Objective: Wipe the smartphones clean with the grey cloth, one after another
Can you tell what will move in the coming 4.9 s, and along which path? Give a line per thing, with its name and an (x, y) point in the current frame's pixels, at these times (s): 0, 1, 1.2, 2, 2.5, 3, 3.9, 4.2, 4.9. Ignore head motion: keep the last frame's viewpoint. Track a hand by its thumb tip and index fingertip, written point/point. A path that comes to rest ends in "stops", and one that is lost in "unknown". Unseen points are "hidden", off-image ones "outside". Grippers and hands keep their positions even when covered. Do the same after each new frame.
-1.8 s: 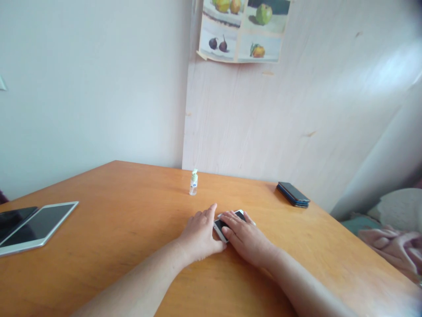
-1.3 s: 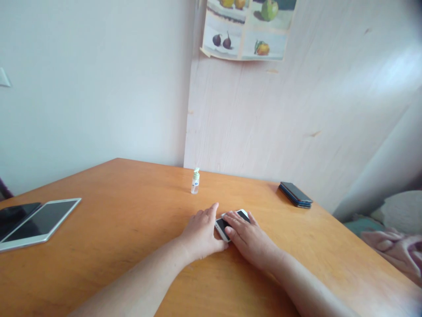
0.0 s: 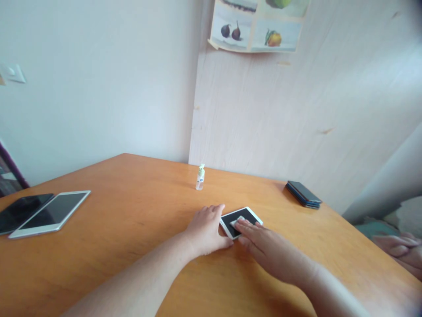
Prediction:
grey cloth: (239, 224) (236, 228) (254, 218) (227, 221) (227, 217) (236, 214) (248, 210) (235, 221) (254, 219)
right hand: (243, 239)/(234, 225) (245, 246)/(229, 233) (260, 230)/(250, 218) (233, 239)/(221, 226) (228, 236)/(218, 223) (227, 232)/(219, 218) (244, 221)/(244, 209) (235, 240)/(228, 224) (252, 227)/(250, 220)

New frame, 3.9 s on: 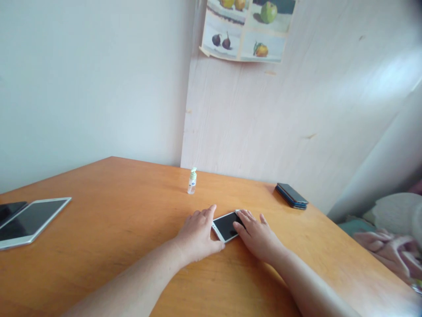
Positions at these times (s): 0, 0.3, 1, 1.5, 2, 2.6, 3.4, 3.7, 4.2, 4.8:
grey cloth: (240, 213) (227, 224) (246, 222) (246, 223) (245, 223) (243, 217) (219, 223) (236, 211) stops
right hand: (235, 224)/(235, 212) (227, 244)/(220, 228) (244, 230)/(242, 223) (244, 231)/(242, 226) (244, 229)/(240, 226) (242, 225)/(239, 217) (222, 238)/(211, 227) (236, 219)/(231, 211) (235, 219)/(233, 209) (234, 225)/(232, 212)

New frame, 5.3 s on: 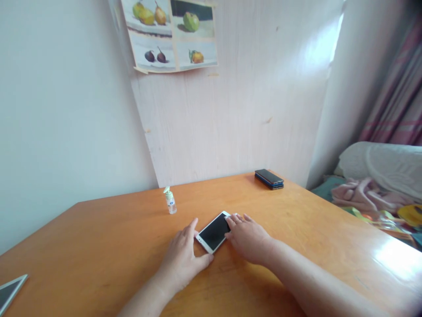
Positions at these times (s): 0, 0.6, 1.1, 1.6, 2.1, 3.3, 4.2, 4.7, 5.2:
grey cloth: (230, 218) (226, 228) (224, 230) (224, 223) (224, 218) (212, 224) (231, 222) (224, 254) (228, 260)
right hand: (227, 235)/(225, 221) (227, 254)/(221, 240) (229, 251)/(217, 239) (230, 240)/(219, 228) (225, 231)/(217, 223) (212, 241)/(207, 228) (232, 235)/(227, 224) (224, 276)/(223, 272) (234, 240)/(224, 212)

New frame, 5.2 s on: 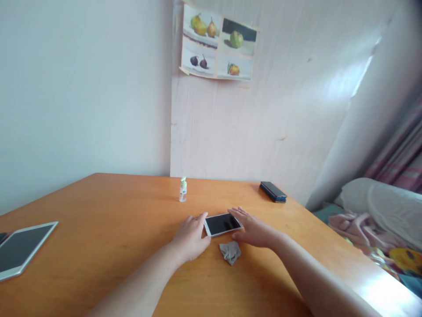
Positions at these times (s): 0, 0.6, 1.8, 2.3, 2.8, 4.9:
white smartphone: (224, 225) (242, 215) (291, 211) (291, 210) (294, 215) (294, 215)
white smartphone: (20, 248) hidden hidden hidden hidden (36, 253)
left hand: (208, 236)/(208, 214) (205, 233)/(205, 215) (204, 232)/(203, 217) (204, 231)/(203, 217) (205, 232)/(204, 218) (98, 236)/(71, 236)
right hand: (235, 236)/(229, 210) (244, 225)/(249, 209) (285, 213)/(302, 213) (287, 208)/(302, 210) (256, 211)/(257, 215) (241, 220)/(242, 223)

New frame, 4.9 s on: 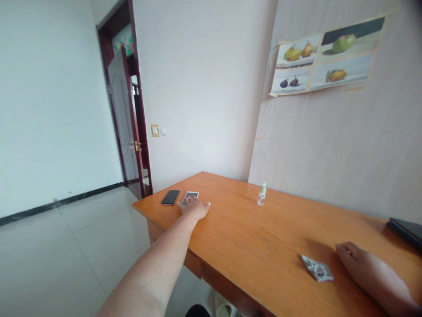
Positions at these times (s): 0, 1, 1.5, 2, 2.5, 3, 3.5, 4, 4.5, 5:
white smartphone: (189, 201) (283, 231) (284, 230) (285, 230) (284, 230) (285, 230) (296, 237) stops
grey cloth: (317, 269) (317, 269) (317, 269) (317, 269) (317, 269) (319, 261) (329, 244) (319, 231) (318, 239) (291, 238)
left hand: (210, 204)/(198, 199) (274, 217)/(272, 213) (275, 215)/(273, 220) (279, 217)/(274, 223) (281, 227)/(271, 221) (278, 246)/(274, 221) (292, 255)/(283, 227) (292, 256)/(279, 233) (291, 256)/(279, 233) (290, 252)/(279, 235)
right hand: (336, 248)/(338, 253) (337, 242)/(336, 251) (340, 242)/(339, 251) (340, 240)/(340, 250) (338, 243)/(337, 251) (320, 261)/(314, 262) (331, 240)/(329, 239) (318, 227)/(318, 231) (315, 236)/(312, 239) (300, 250)/(289, 237)

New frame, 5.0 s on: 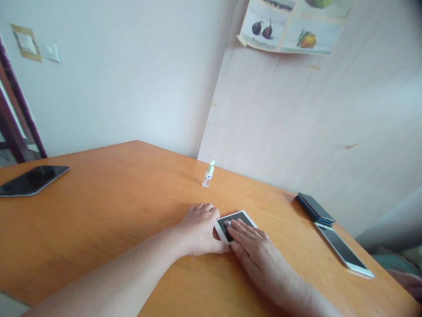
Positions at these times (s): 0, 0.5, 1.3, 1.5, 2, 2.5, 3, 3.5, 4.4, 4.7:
grey cloth: (230, 227) (231, 220) (246, 213) (231, 215) (239, 213) (244, 211) (248, 213) (248, 217) (238, 226) (238, 226)
left hand: (227, 247)/(219, 226) (227, 248)/(218, 226) (226, 248)/(221, 216) (225, 245)/(220, 203) (228, 247)/(222, 202) (227, 247)/(223, 205) (228, 249)/(223, 211) (228, 249)/(223, 217) (227, 246)/(222, 226) (227, 244)/(222, 225)
right hand: (237, 244)/(228, 228) (235, 239)/(227, 222) (246, 223)/(241, 213) (231, 234)/(225, 219) (236, 229)/(232, 215) (240, 226)/(238, 213) (242, 227)/(240, 215) (244, 233)/(241, 220) (238, 246)/(232, 229) (235, 248)/(230, 231)

